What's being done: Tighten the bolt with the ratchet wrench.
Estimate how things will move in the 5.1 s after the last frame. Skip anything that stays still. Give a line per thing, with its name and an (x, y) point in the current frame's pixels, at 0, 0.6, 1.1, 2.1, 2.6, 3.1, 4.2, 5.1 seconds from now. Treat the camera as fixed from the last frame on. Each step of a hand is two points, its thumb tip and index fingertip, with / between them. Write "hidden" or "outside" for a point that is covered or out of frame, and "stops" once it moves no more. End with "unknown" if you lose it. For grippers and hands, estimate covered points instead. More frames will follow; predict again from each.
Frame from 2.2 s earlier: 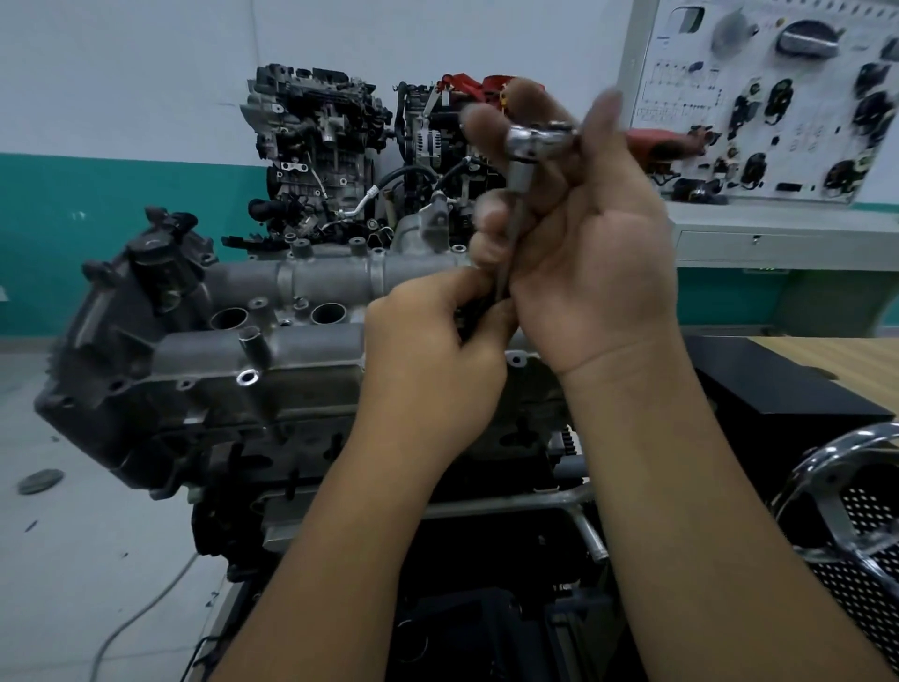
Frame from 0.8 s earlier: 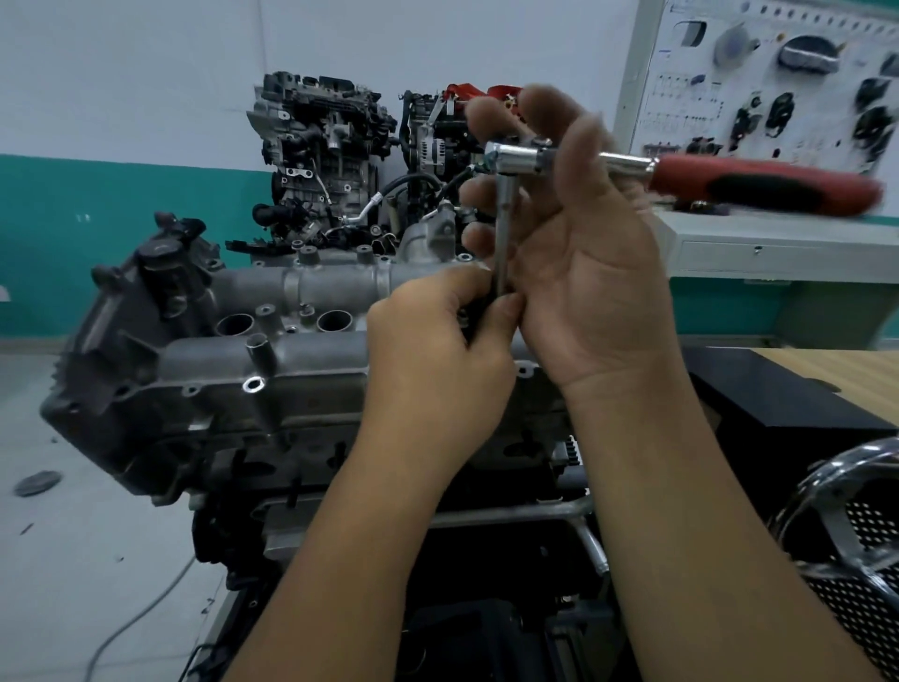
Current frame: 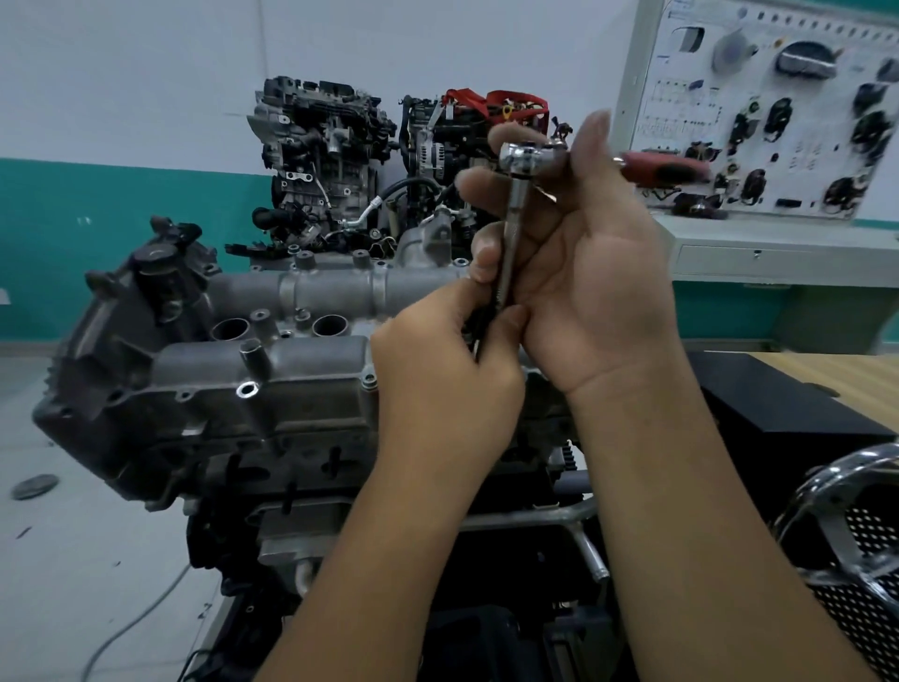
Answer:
red-handled ratchet wrench with extension: (551, 160) (522, 165) (531, 159) (545, 166) (547, 166) (593, 110) hidden hidden
left hand: (512, 308)/(519, 296) (507, 300)/(506, 309) (502, 304)/(507, 321) (517, 301)/(513, 338) (503, 305)/(506, 340) (418, 339)/(450, 329) unknown
right hand: (572, 131)/(487, 163) (532, 143)/(517, 145) (577, 135)/(516, 145) (560, 132)/(509, 151) (522, 127)/(485, 200) (567, 72)/(539, 124) unknown

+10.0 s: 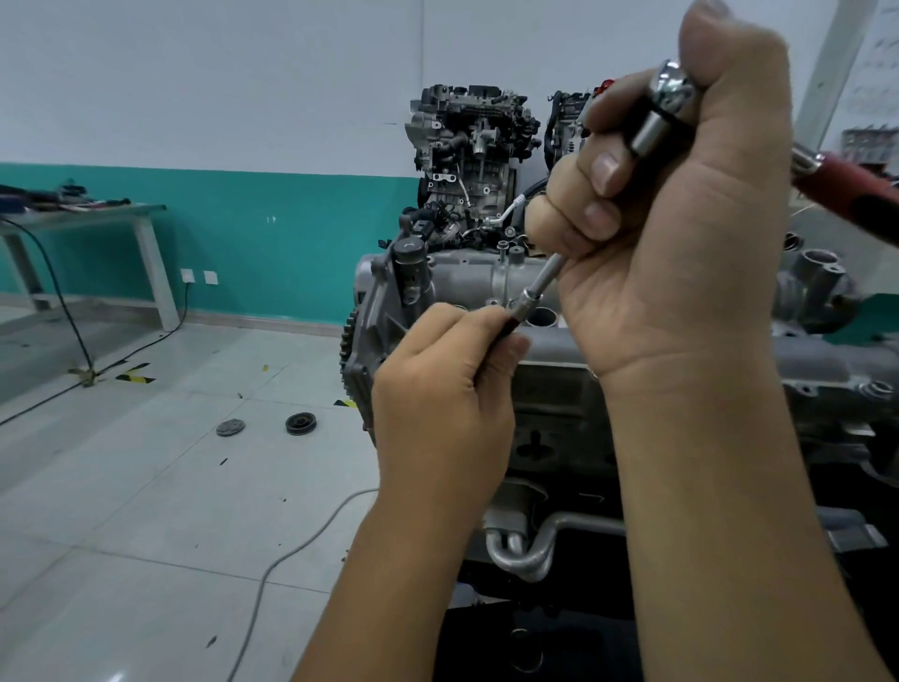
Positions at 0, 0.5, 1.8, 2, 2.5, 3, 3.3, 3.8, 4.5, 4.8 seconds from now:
red-handled ratchet wrench with extension: (674, 93) (661, 81) (681, 63) (673, 63) (689, 67) (582, 45) (503, 141) (505, 136) (496, 139) (512, 142)
long steel bolt: (503, 332) (509, 328) (502, 343) (500, 343) (499, 346) (495, 338) (487, 349) (485, 353) (481, 361) hidden
left hand: (504, 327)/(501, 317) (514, 323)/(506, 318) (486, 366)/(486, 356) (481, 368)/(484, 355) (485, 369)/(482, 366) (494, 362)/(484, 368) (495, 347)/(476, 348) (493, 336)/(486, 339) (499, 292)/(509, 294) (492, 269)/(508, 274)
right hand: (662, 50)/(596, 138) (649, 27)/(590, 126) (682, 5)/(605, 117) outside/(602, 118) (705, 3)/(613, 118) outside/(531, 102) (467, 105)/(460, 195) (527, 89)/(451, 157) (503, 94)/(452, 137) (441, 132)/(413, 157)

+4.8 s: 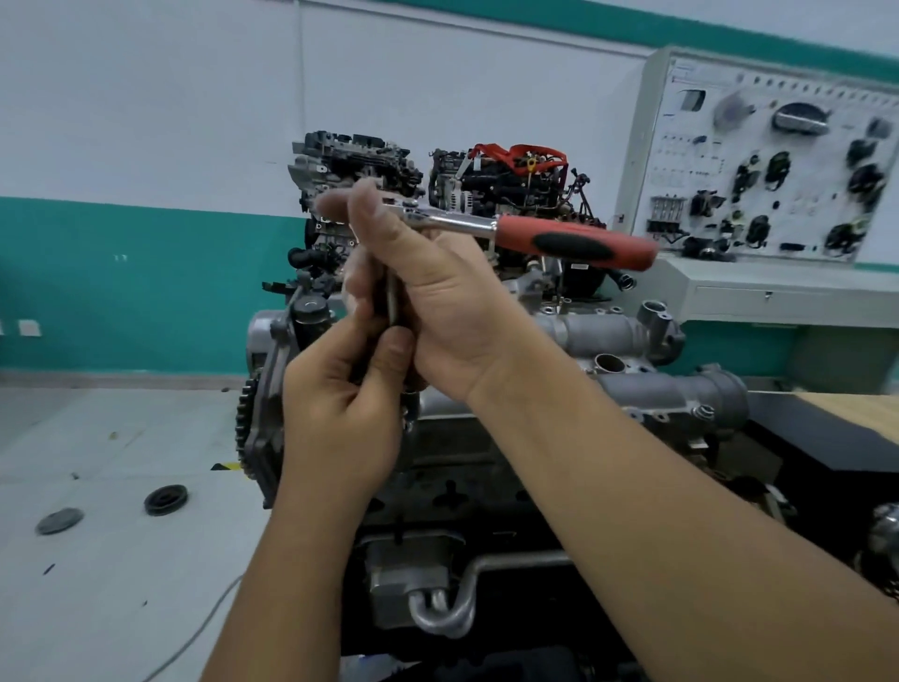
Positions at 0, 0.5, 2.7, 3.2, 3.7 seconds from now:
red-handled ratchet wrench with extension: (416, 218) (432, 210) (441, 228) (445, 228) (412, 217)
left hand: (402, 331)/(419, 337) (400, 323)/(419, 358) unknown
right hand: (348, 207)/(319, 227) (394, 204)/(370, 202) (414, 228)/(384, 214) (465, 201)/(402, 286) (425, 206)/(388, 191)

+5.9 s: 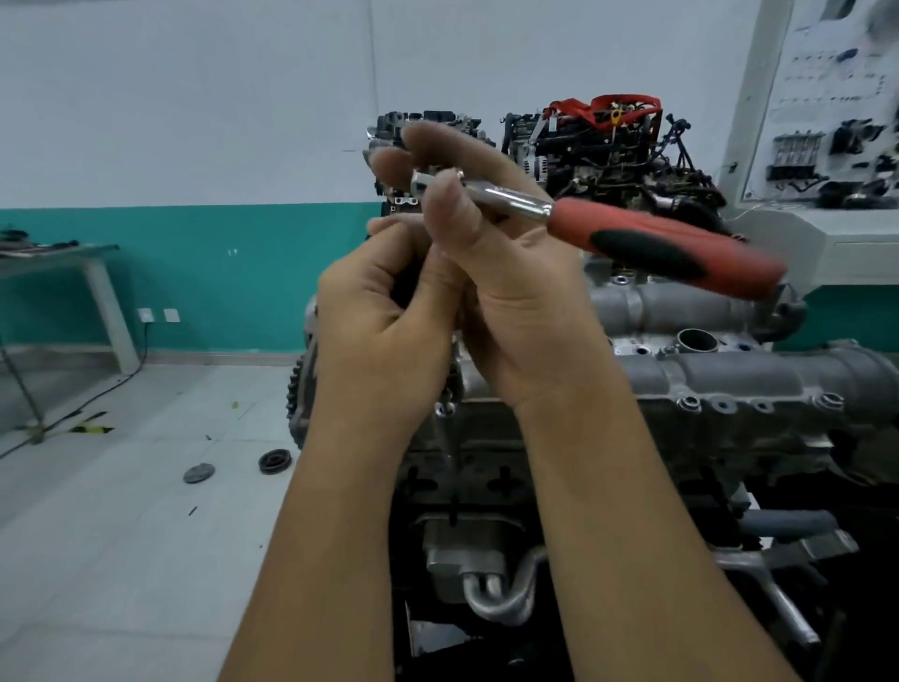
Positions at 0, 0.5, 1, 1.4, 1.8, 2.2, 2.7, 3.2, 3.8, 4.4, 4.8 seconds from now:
red-handled ratchet wrench with extension: (475, 193) (463, 190) (429, 187) (451, 191) (449, 193) (471, 196) (446, 189) (433, 193) (437, 187) (421, 192) (440, 189)
handful of steel bolts: hidden hidden hidden (372, 288) (375, 313) hidden hidden hidden hidden hidden hidden

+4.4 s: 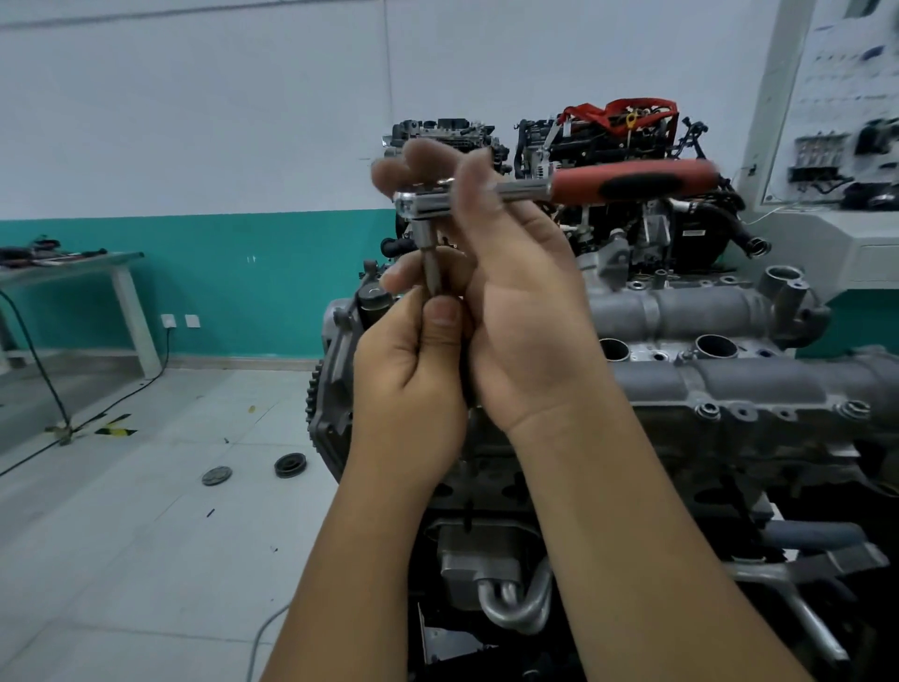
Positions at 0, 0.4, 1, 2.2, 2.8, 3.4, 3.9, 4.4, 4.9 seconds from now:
red-handled ratchet wrench with extension: (438, 202) (457, 199) (424, 207) (430, 204) (442, 200) (441, 200) (472, 200) (463, 200) (443, 200)
left hand: (445, 291)/(476, 342) (451, 296)/(459, 252) (447, 294)/(471, 297) (448, 292)/(467, 312) (446, 283)/(459, 329) (463, 291)/(476, 328) (467, 298)/(490, 304) (453, 299)/(467, 268) (446, 298)/(468, 306)
right hand: (455, 177)/(410, 174) (472, 171)/(418, 185) (425, 202)/(409, 184) (416, 198)/(388, 182) (407, 219)/(405, 190) (449, 184)/(407, 194) (475, 175)/(440, 181) (470, 180)/(420, 190) (413, 223)/(412, 211)

